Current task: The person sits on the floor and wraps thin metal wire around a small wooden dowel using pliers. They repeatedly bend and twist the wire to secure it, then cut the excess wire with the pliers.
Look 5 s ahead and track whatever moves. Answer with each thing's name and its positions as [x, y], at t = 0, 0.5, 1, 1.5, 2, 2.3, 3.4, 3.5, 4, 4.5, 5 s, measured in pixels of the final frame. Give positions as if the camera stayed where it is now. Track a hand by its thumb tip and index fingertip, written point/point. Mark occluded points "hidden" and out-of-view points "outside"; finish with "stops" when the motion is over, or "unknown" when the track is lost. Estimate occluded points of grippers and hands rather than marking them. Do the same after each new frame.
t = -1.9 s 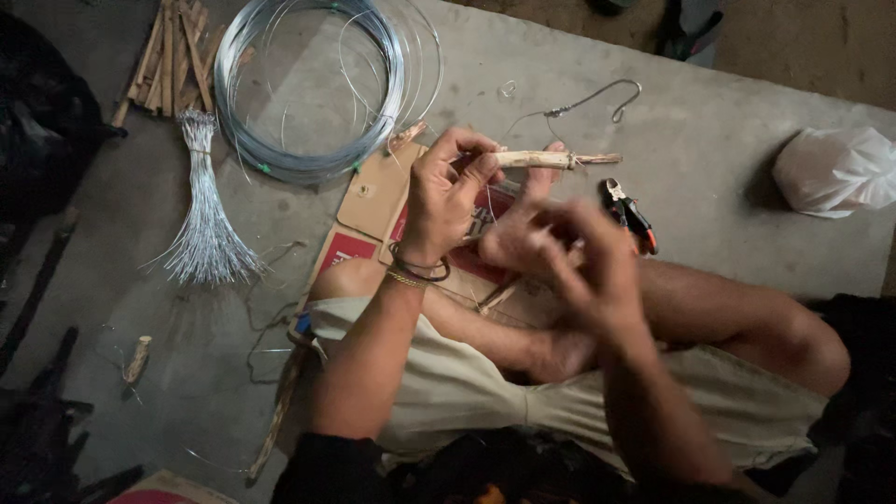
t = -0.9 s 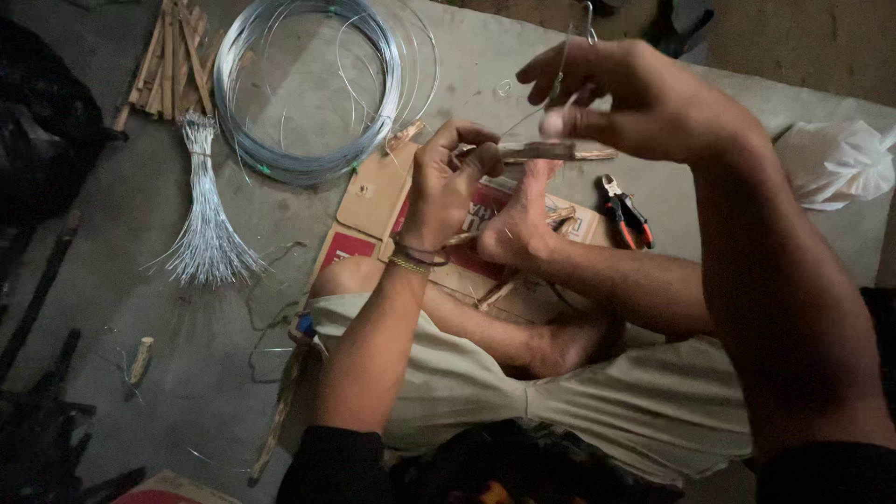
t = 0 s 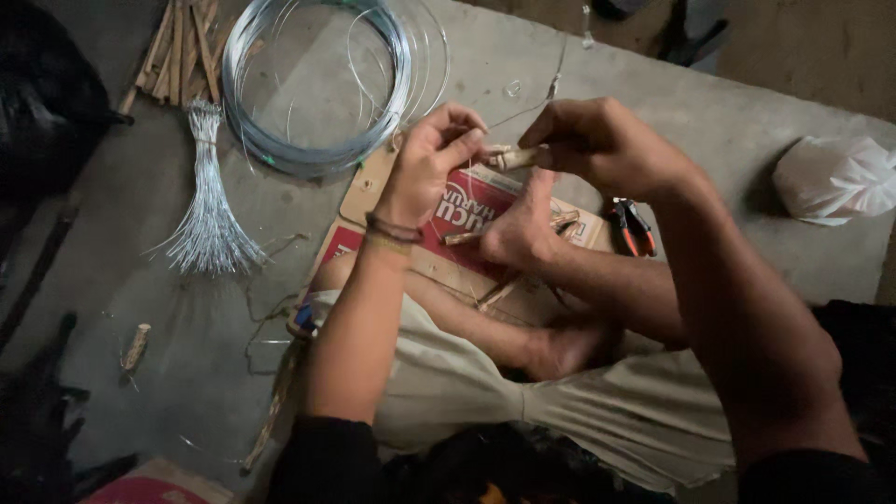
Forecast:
short wooden dowel with wire hanger: [519, 158] [521, 152] [517, 142] [519, 144] [520, 147] [521, 150] [524, 151] [522, 151] [542, 149] [553, 153] [555, 149]
left hand: [479, 132]/[481, 128] [501, 158]/[496, 129] [492, 156]/[492, 157] [502, 162]/[500, 164] [483, 164]/[507, 135] [491, 156]/[505, 141] [511, 169]/[502, 146] [517, 167]/[506, 144] [526, 165]/[519, 150] [512, 148]/[516, 156] [517, 152]/[517, 157]
right hand: [542, 161]/[530, 149] [537, 152]/[525, 106] [525, 136]/[504, 113] [522, 118]/[514, 121] [527, 128]/[527, 137] [527, 125]/[523, 137] [528, 121]/[527, 135] [527, 124]/[526, 139] [526, 123]/[523, 121] [553, 138]/[540, 85] [558, 89]/[552, 92]

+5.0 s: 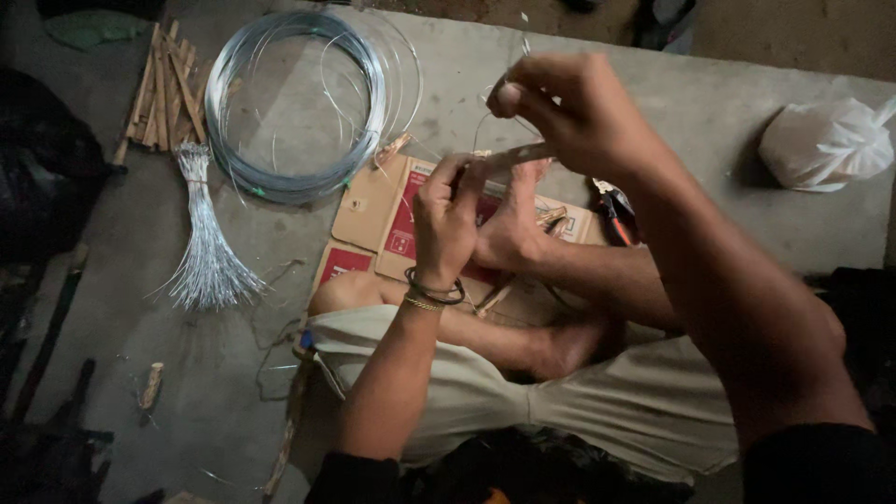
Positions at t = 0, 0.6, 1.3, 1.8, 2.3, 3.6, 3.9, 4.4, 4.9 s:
short wooden dowel with wire hanger: [515, 155] [517, 156] [507, 151] [499, 149] [488, 129] [496, 124] [498, 125] [492, 118] [493, 118]
left hand: [479, 162]/[482, 167] [478, 164]/[476, 167] [496, 167]/[479, 132] [503, 81]/[505, 82] [493, 55]/[482, 66] [496, 48]/[486, 56] [498, 55]/[491, 56] [493, 41]/[480, 46] [491, 34]/[460, 58]
right hand: [506, 99]/[504, 101] [515, 105]/[515, 100] [501, 86]/[504, 93] [504, 61]/[503, 52] [515, 110]/[493, 106] [518, 119]/[510, 66] [520, 122]/[505, 85] [518, 119]/[509, 73] [524, 108]/[525, 94]

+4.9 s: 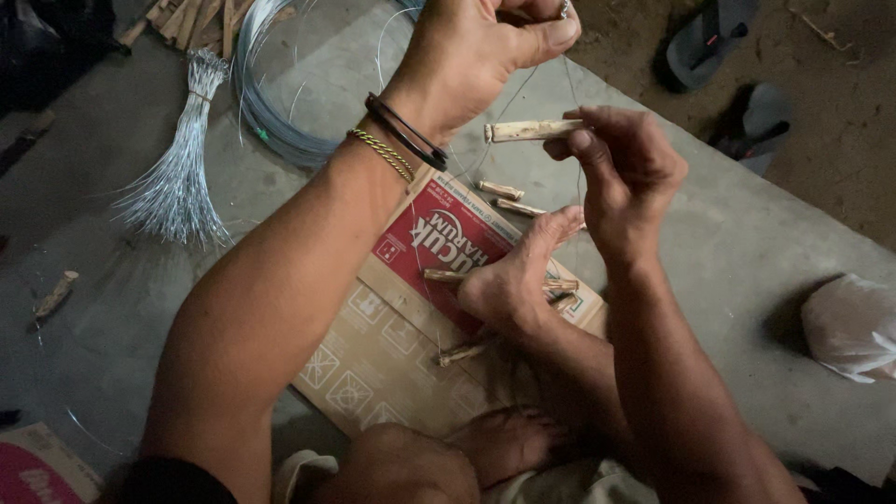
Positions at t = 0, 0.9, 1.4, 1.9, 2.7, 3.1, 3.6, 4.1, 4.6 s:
left hand: [575, 25]/[527, 40] [577, 26]/[557, 32] [496, 102]/[483, 102] [489, 167]/[490, 169] [481, 162]/[477, 164] [491, 141]/[491, 142] [504, 122]/[492, 120] [494, 119]/[483, 122] [481, 152]/[486, 158]
right hand: [577, 134]/[584, 119] [550, 136]/[557, 95] [550, 133]/[554, 122] [553, 130]/[559, 122] [564, 136]/[567, 133] [568, 140]/[569, 136] [558, 147]/[566, 145] [557, 140]/[563, 137] [559, 137]/[567, 135]

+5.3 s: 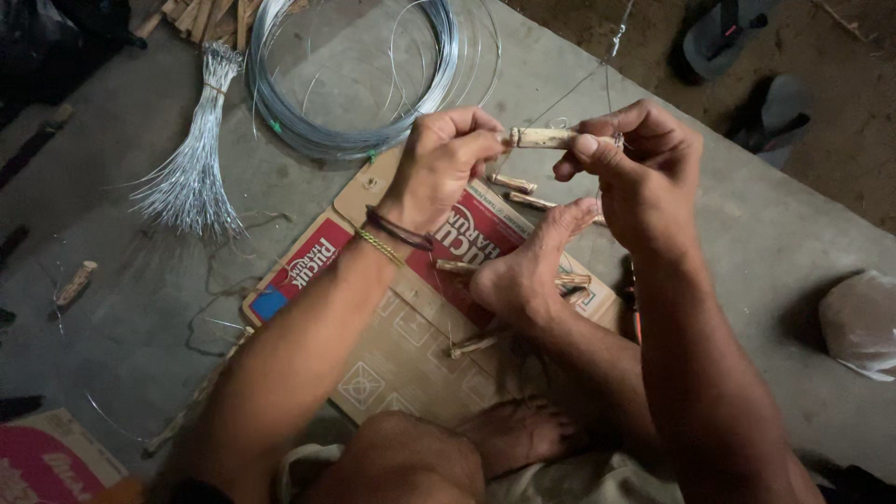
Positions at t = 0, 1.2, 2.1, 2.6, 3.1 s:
short wooden dowel with wire hanger: [563, 139] [556, 151] [555, 159] [558, 148] [558, 148]
left hand: [499, 136]/[506, 144] [519, 159]/[510, 145] [495, 153]/[503, 160] [486, 161]/[487, 168] [486, 155]/[486, 164]
right hand: [585, 137]/[593, 138] [571, 159]/[581, 148] [576, 159]/[583, 150] [581, 145]/[591, 141] [581, 147]/[593, 144]

